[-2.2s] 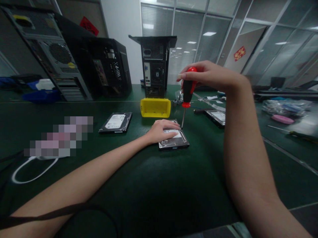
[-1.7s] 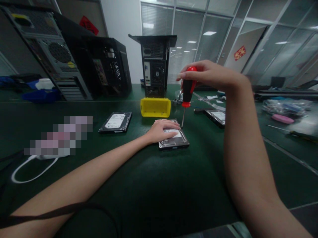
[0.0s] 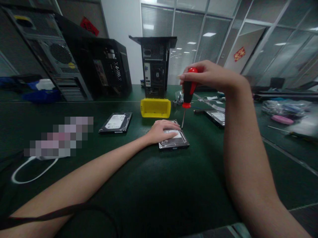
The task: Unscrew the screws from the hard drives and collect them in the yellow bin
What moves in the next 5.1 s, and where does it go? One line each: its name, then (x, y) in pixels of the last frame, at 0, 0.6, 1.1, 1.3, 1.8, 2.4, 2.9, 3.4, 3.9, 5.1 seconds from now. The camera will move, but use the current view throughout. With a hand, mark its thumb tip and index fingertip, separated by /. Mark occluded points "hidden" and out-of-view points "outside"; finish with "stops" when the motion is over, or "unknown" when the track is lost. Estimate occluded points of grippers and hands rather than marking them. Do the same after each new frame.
right hand: (179, 79)/(182, 86) (179, 80)/(182, 86) (179, 80)/(180, 82) (180, 80)/(178, 79) (180, 77)/(185, 85) (185, 76)/(186, 83) (184, 77)/(184, 82) (185, 76)/(189, 85) (180, 75)/(183, 82) (187, 74)/(182, 82)

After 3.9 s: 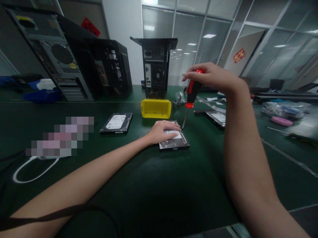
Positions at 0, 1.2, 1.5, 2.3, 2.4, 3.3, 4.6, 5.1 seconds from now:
right hand: (182, 77)/(184, 83) (189, 75)/(183, 83) (187, 75)/(182, 83) (185, 74)/(182, 84) (184, 75)/(182, 84) stops

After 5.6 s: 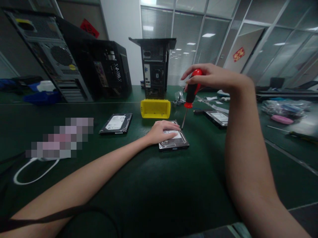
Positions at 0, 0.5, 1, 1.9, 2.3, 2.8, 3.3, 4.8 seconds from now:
right hand: (186, 83)/(182, 80) (186, 84)/(185, 84) (185, 84)/(185, 83) (189, 69)/(186, 80) (186, 75)/(184, 82) (186, 76)/(186, 84) stops

